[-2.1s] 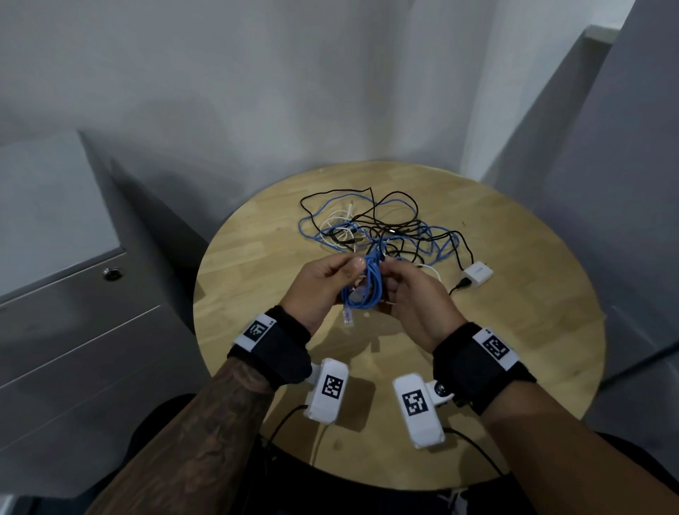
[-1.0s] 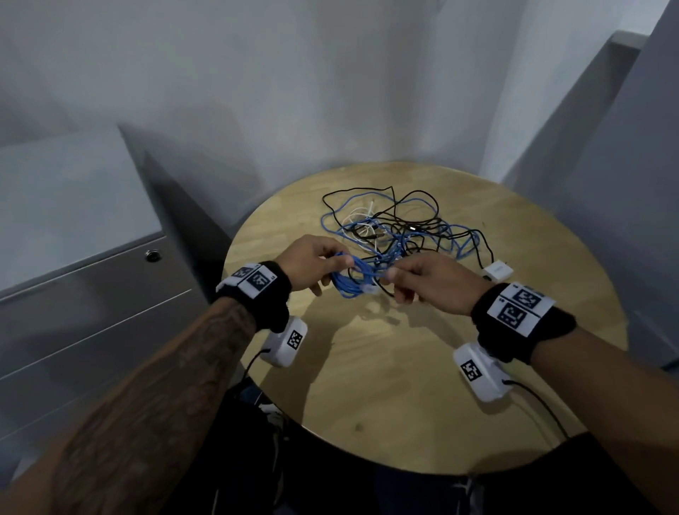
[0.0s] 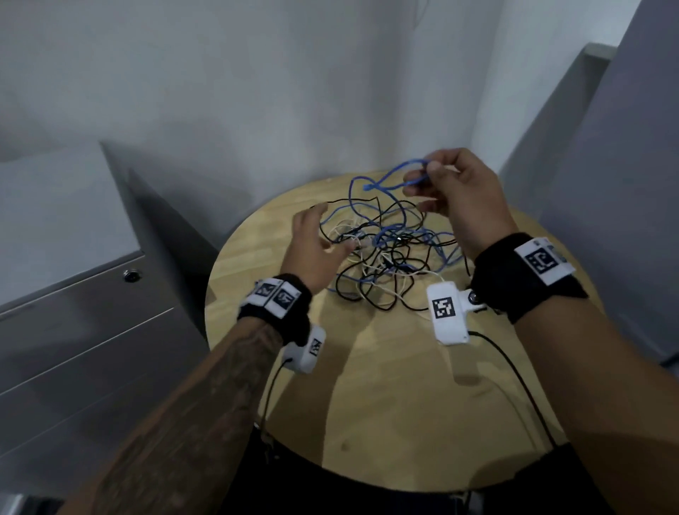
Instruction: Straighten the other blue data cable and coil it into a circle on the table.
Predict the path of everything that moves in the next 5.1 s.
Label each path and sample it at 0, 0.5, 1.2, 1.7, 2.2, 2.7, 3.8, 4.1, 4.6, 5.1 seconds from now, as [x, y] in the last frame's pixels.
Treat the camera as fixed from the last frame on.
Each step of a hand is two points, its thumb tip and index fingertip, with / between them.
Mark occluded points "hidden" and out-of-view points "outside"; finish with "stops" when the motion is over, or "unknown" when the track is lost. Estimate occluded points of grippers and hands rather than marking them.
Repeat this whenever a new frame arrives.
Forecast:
blue data cable: [390, 202] [433, 237] [409, 236] [412, 192] [458, 182] [407, 225] [481, 190] [489, 199] [405, 309] [409, 255]
left hand: [354, 241]/[329, 206] [386, 233]/[384, 231] [373, 238]/[377, 235] [384, 204]/[391, 195] [426, 249]/[434, 236] [391, 207]/[387, 187] [430, 262]/[423, 223] [380, 239]/[384, 252] [366, 260]/[379, 255] [367, 254]/[374, 261]
right hand: [434, 164]/[431, 163] [483, 160]/[473, 184] [403, 240]/[399, 245] [404, 243]/[413, 223] [464, 134]/[451, 182] [412, 234]/[423, 245] [486, 163]/[476, 181] [492, 187]/[489, 196] [423, 237]/[436, 224] [431, 227]/[420, 232]

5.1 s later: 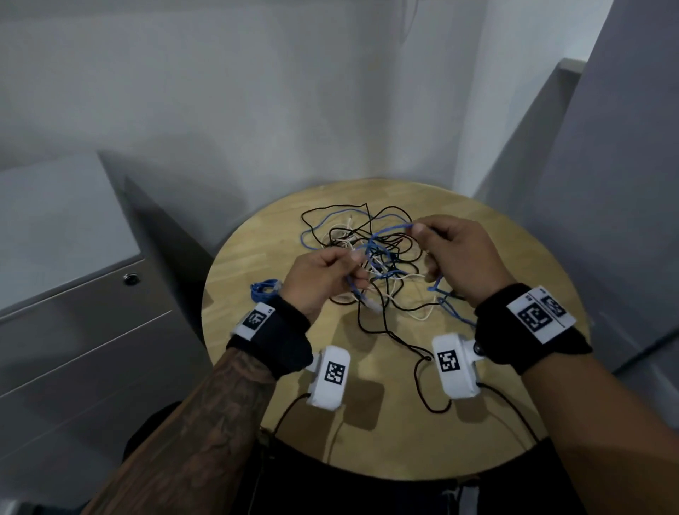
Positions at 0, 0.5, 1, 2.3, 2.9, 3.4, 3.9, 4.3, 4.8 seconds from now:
blue data cable: [398, 255] [377, 268] [339, 285] [343, 278] [435, 282] [406, 266] [367, 251] [360, 267] [369, 255]
left hand: [358, 254]/[365, 261] [323, 222]/[339, 223] [312, 232]/[323, 231] [277, 224]/[281, 210] [346, 259]/[353, 257] [368, 266]/[363, 287] [329, 222]/[335, 229] [340, 242]/[353, 241] [348, 229]/[353, 246]
right hand: [417, 228]/[407, 233] [402, 285]/[399, 294] [358, 311]/[351, 307] [364, 304]/[362, 316] [399, 241]/[384, 247] [425, 262]/[411, 251] [404, 264]/[398, 268] [368, 287]/[356, 275] [393, 264]/[380, 254]

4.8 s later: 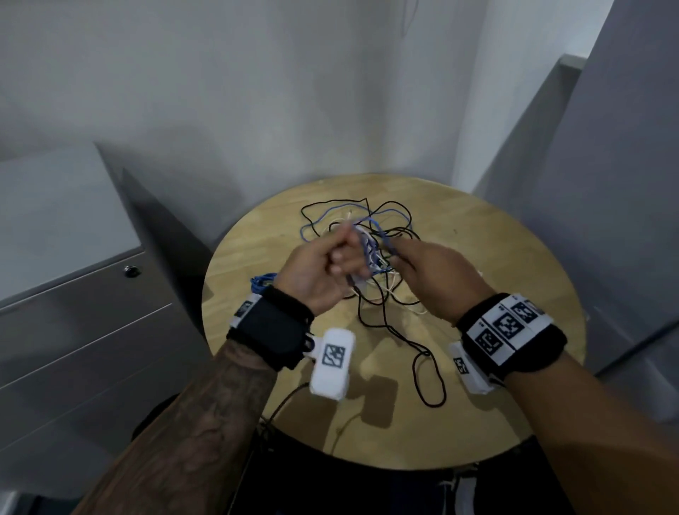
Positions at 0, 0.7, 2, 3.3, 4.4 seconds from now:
blue data cable: [370, 248] [338, 239] [378, 266] [377, 270] [370, 249]
left hand: [350, 222]/[355, 239] [331, 232]/[345, 234] [364, 235]/[378, 265] [363, 244]/[368, 273] [353, 228]/[349, 265]
right hand: [394, 258]/[381, 248] [371, 251]/[353, 249] [391, 239]/[382, 235] [380, 277]/[386, 291] [391, 243]/[399, 244]

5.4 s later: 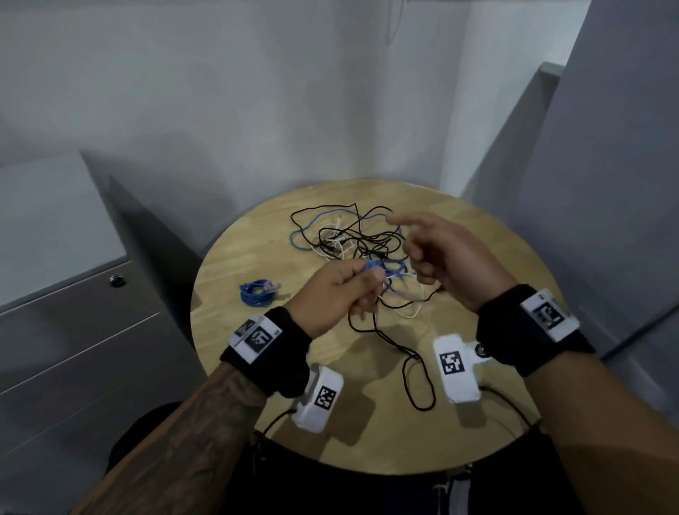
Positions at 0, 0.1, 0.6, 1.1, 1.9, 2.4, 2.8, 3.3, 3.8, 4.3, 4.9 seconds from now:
blue data cable: [382, 270] [381, 272] [342, 254] [368, 266] [360, 283] [364, 290] [345, 270] [367, 277] [359, 279] [350, 278] [362, 286]
left hand: [379, 269]/[373, 295] [369, 252]/[368, 279] [319, 219]/[326, 237] [339, 256]/[337, 282] [348, 237]/[342, 272] [365, 260]/[364, 290] [329, 233]/[322, 264] [352, 247]/[358, 274] [351, 245]/[354, 268] [339, 246]/[349, 258] [350, 266]/[363, 271]
right hand: [410, 227]/[385, 222] [393, 248]/[379, 257] [364, 254]/[357, 271] [377, 246]/[374, 257] [380, 275]/[356, 257] [398, 232]/[394, 239] [359, 271]/[349, 273] [372, 280]/[373, 275] [364, 272]/[370, 277] [358, 263]/[357, 275] [391, 239]/[388, 251]

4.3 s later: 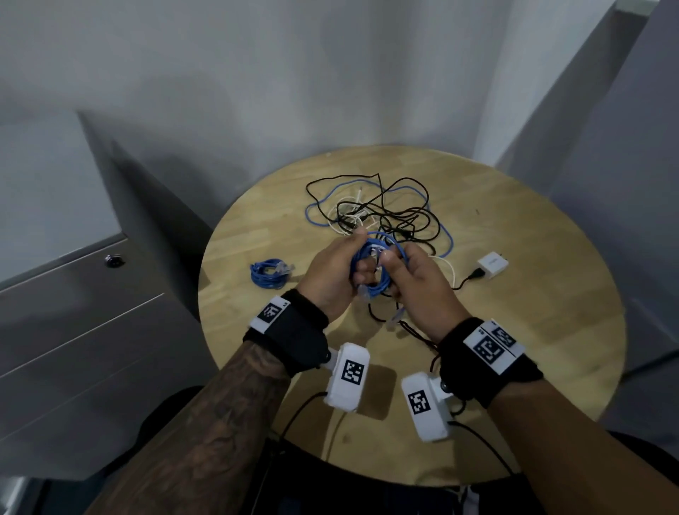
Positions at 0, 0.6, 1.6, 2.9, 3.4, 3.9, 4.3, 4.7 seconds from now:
blue data cable: [373, 267] [388, 277] [386, 263] [392, 266] [387, 255] [391, 266] [397, 279] [392, 284]
left hand: [362, 228]/[373, 243] [375, 253]/[389, 259] [370, 238]/[379, 238] [376, 235]/[387, 244] [373, 237]/[383, 239] [389, 251]/[394, 252] [398, 258]/[395, 270] [395, 263]/[394, 274]
right hand: [384, 249]/[382, 264] [425, 222]/[421, 236] [433, 227]/[422, 219] [426, 241]/[421, 236] [373, 253]/[388, 244] [396, 243]/[397, 246] [415, 229]/[405, 234] [418, 232]/[412, 239]

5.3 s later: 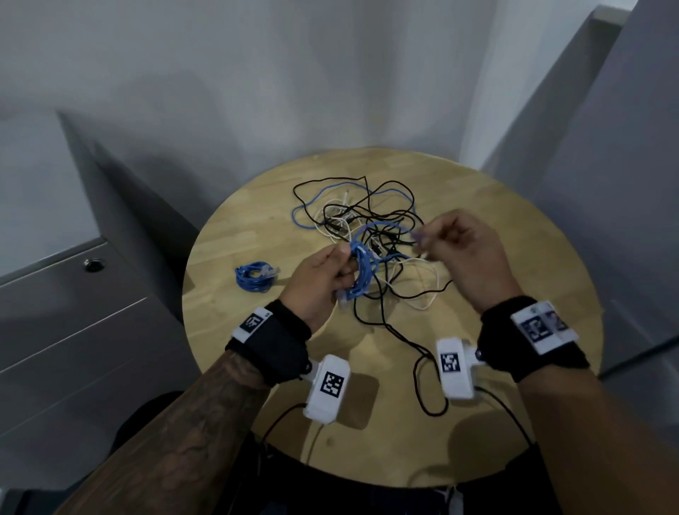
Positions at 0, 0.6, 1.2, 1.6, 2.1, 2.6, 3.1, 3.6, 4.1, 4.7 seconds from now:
blue data cable: [361, 270] [363, 275] [371, 270] [369, 273] [368, 275] [368, 281] [390, 300] [333, 280] [265, 304] hidden
blue data cable: [360, 200] [360, 200] [360, 200] [360, 200] [360, 200] [360, 200] [360, 200] [360, 200] [366, 225] [424, 203]
left hand: [346, 248]/[360, 259] [352, 249]/[370, 256] [357, 246]/[375, 248] [378, 262]/[381, 258] [372, 262]/[372, 267] [380, 257]/[380, 267] [395, 268]/[403, 289] [333, 267]/[341, 267] [256, 297]/[253, 297] [367, 227]/[353, 201]
right hand: [423, 243]/[427, 233] [367, 262]/[370, 240] [376, 244]/[367, 246] [382, 236]/[390, 253] [382, 248]/[394, 258] [390, 249]/[374, 254] [417, 224]/[411, 235] [401, 230]/[403, 245] [391, 271]/[385, 276] [447, 179]/[441, 170]

